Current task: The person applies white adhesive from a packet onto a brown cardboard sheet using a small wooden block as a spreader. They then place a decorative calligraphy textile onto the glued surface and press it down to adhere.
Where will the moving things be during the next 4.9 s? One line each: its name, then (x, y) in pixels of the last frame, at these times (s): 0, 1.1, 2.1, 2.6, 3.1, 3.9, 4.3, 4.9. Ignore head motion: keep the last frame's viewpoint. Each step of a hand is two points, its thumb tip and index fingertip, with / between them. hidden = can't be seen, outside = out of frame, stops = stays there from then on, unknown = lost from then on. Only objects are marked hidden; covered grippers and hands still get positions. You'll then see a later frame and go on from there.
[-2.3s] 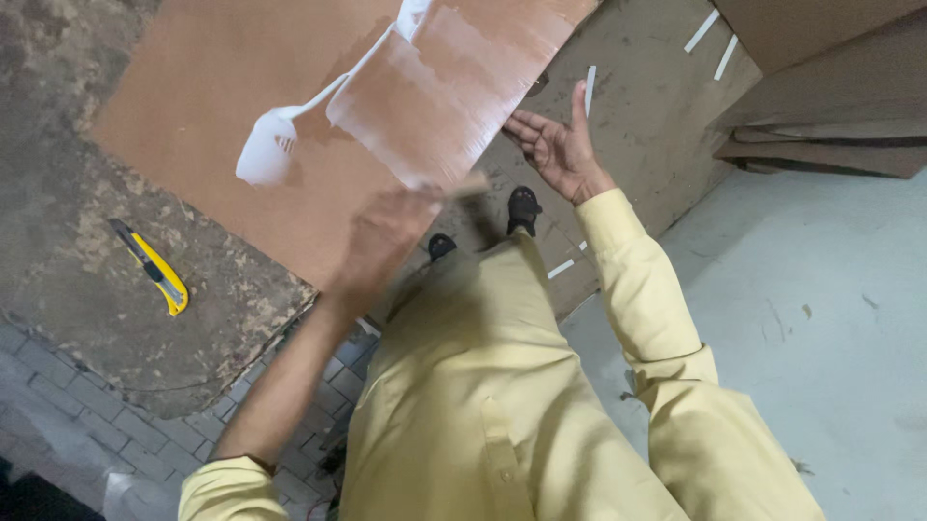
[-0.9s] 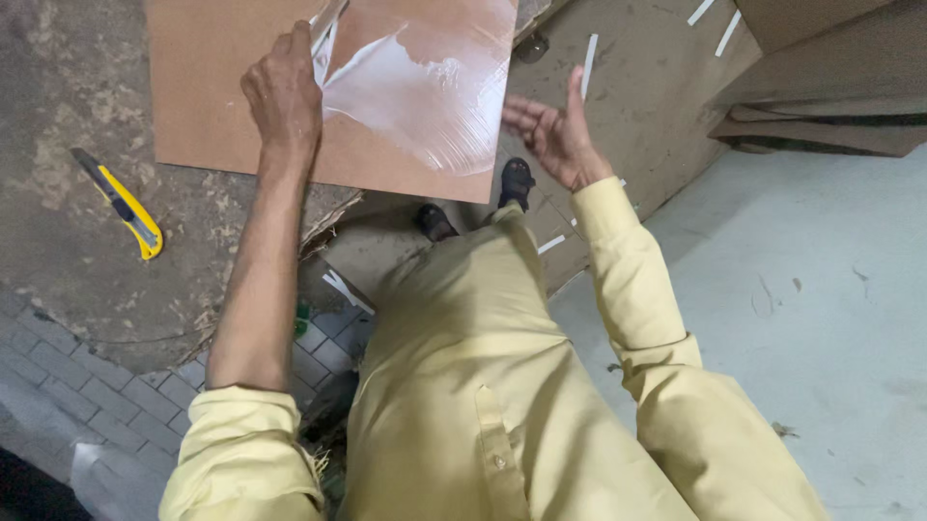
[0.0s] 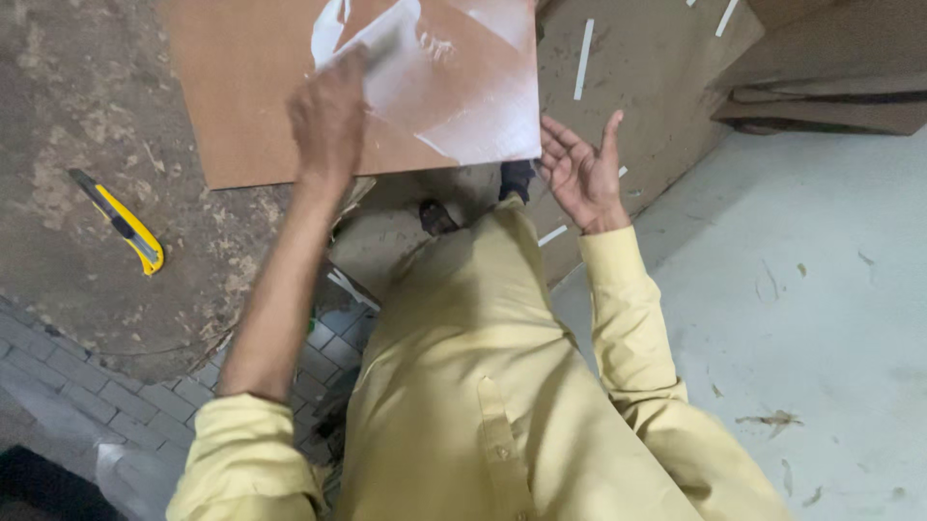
brown cardboard sheet: (348, 58) outside outside outside outside outside outside outside
small wooden spreader block: (362, 58) (391, 25) outside (512, 97) (455, 136) (345, 76) (426, 58) (623, 51)
left hand: (357, 66)/(360, 45) (374, 33)/(379, 19) outside (491, 93)/(502, 67) (412, 169)/(427, 143) (330, 72)/(335, 62) (419, 67)/(414, 51) (608, 59)/(625, 25)
right hand: (624, 103)/(528, 112) outside outside outside (552, 48)/(503, 62) (613, 86)/(593, 2) outside outside

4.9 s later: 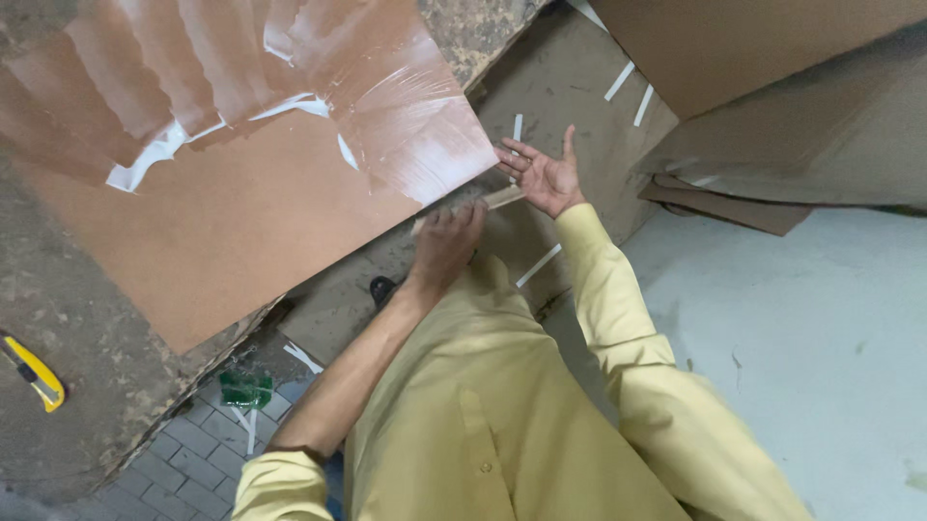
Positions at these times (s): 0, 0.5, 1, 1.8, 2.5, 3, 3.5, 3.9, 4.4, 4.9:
brown cardboard sheet: (239, 137) (235, 132) (257, 128) (263, 145) (264, 156) (275, 105) (259, 112) (249, 169) (230, 186) (229, 195)
small wooden spreader block: (475, 207) (417, 196) (371, 203) (397, 233) (254, 155) (244, 178) (275, 216) (252, 189) (254, 225) (253, 266)
left hand: (465, 212)/(473, 189) (399, 214)/(416, 187) (369, 206)/(380, 181) (359, 233)/(370, 208) (263, 188)/(269, 174) (233, 165)/(223, 144) (278, 229)/(275, 197) (239, 203)/(241, 183) (233, 231)/(243, 216) (215, 279)/(216, 263)
right hand: (578, 93)/(476, 119) (563, 107)/(475, 133) (567, 65)/(495, 86) (474, 123)/(428, 137) (464, 137)/(424, 143) (422, 200)/(395, 202) (431, 174)/(391, 181) (444, 163)/(376, 170) (401, 212)/(351, 228) (402, 229)/(377, 219)

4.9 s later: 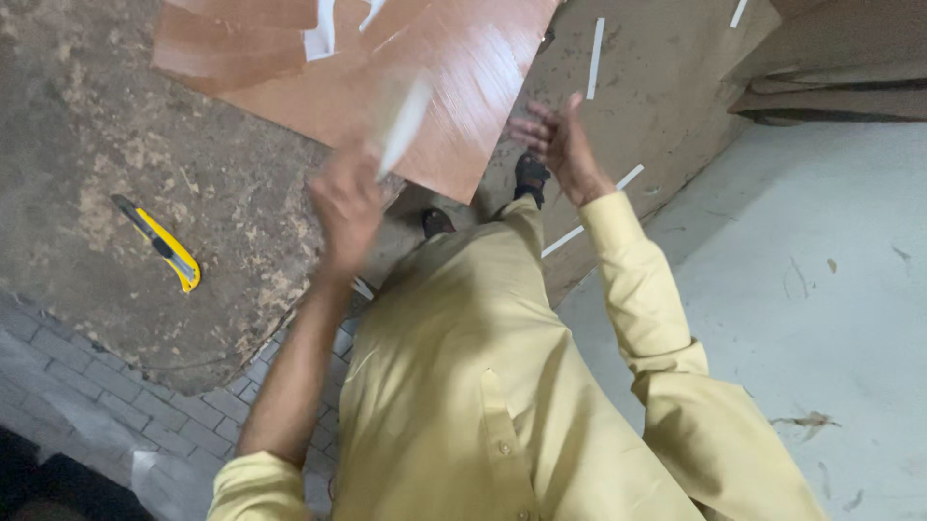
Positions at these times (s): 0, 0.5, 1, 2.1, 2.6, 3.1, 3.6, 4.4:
brown cardboard sheet: (362, 51) (373, 23) (418, 34) (404, 4) (414, 12) (419, 35) (432, 42) (397, 31)
small wooden spreader block: (401, 127) (296, 112) (414, 101) (456, 22) outside (387, 44) (356, 18) (381, 94)
left hand: (362, 141)/(361, 125) (282, 96)/(289, 85) (403, 109)/(401, 80) (437, 35)/(445, 22) outside (370, 81)/(379, 77) (339, 1)/(343, 0) (372, 99)/(375, 78)
right hand: (574, 79)/(513, 92) (464, 197)/(507, 117) (582, 122)/(580, 72) (609, 73)/(598, 64) (621, 69)/(618, 54) (618, 71)/(619, 59) (622, 66)/(620, 56) (585, 124)/(582, 112)

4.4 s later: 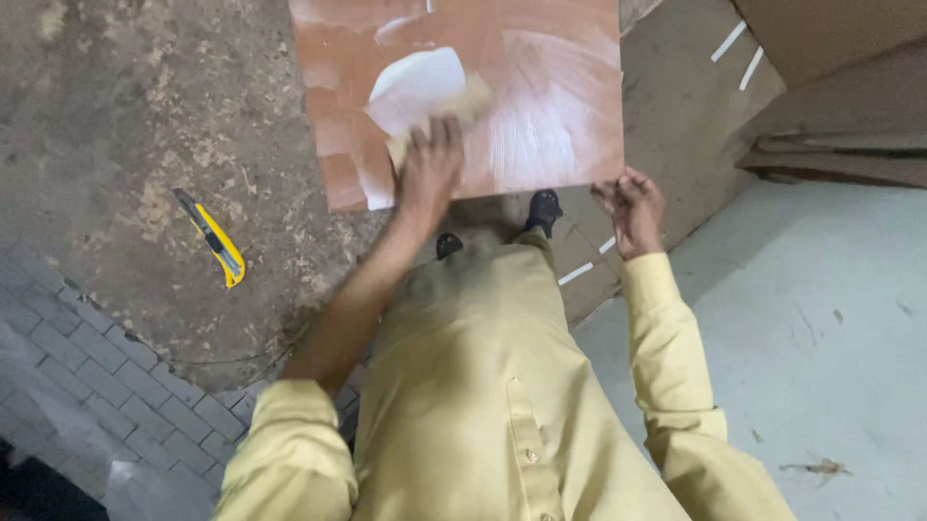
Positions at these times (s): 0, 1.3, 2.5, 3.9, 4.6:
brown cardboard sheet: (461, 65) (369, 55) (353, 73) (365, 76) (372, 86)
small wooden spreader block: (442, 119) (224, 102) (285, 25) (358, 153) (468, 57)
left hand: (433, 122)/(438, 104) (236, 121)/(229, 122) (296, 40)/(285, 36) (401, 164)/(386, 158) (479, 64)/(462, 51)
right hand: (626, 162)/(623, 151) (485, 266)/(458, 241) outside outside outside

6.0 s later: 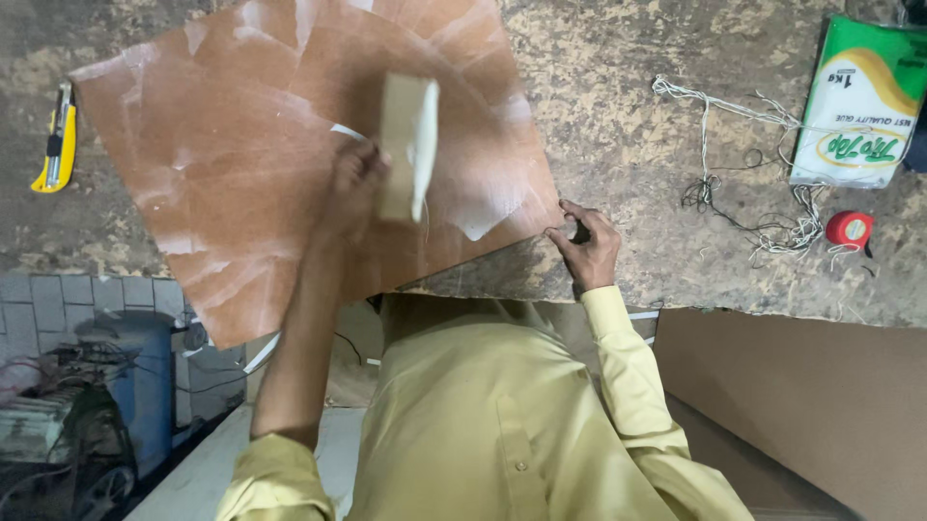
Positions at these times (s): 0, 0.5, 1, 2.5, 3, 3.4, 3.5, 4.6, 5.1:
brown cardboard sheet: (319, 152) (319, 151) (329, 144) (402, 162) (379, 155) (357, 152) (369, 146) (393, 153) (393, 153)
small wooden spreader block: (407, 149) (333, 129) (234, 145) outside outside stops
left hand: (399, 162)/(407, 154) (330, 144)/(340, 113) (242, 186)/(251, 148) outside (209, 301)/(229, 298) (182, 257)/(191, 251) (185, 234)/(194, 229) (438, 224)/(418, 186) (446, 261)/(426, 239)
right hand: (546, 230)/(563, 198) (543, 227)/(562, 195) (546, 226)/(564, 195) (572, 229)/(597, 191) (559, 225)/(587, 190) (569, 252)/(601, 227) (574, 261)/(605, 239) outside outside

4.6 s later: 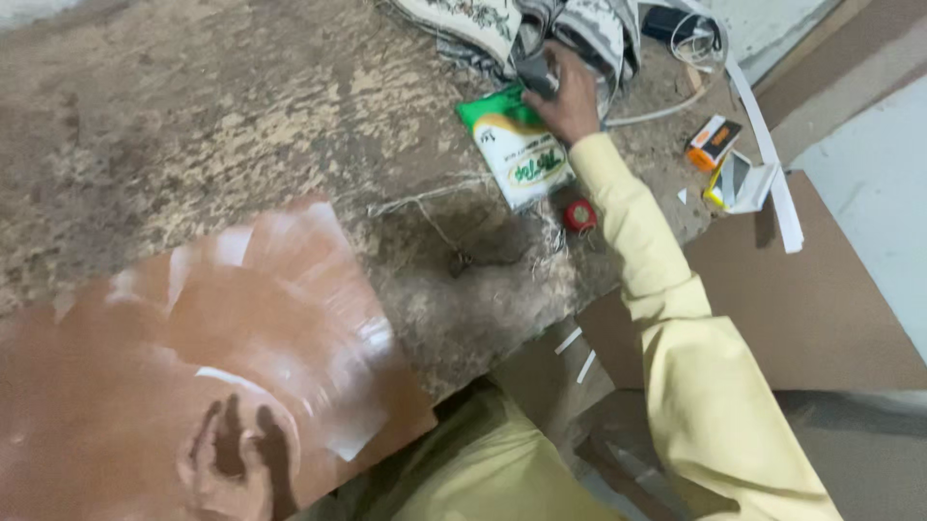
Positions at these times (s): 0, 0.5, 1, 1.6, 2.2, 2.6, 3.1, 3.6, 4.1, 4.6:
floral calligraphy textile: (558, 29) (552, 24) outside outside (845, 486) (644, 499) outside outside (145, 426) (209, 365)
left hand: (258, 431)/(217, 413) (313, 444)/(282, 438) (329, 436)/(300, 429) (560, 245)/(454, 132) (536, 480)/(515, 427) outside outside outside outside outside
right hand: (526, 98)/(548, 48) outside outside outside unknown

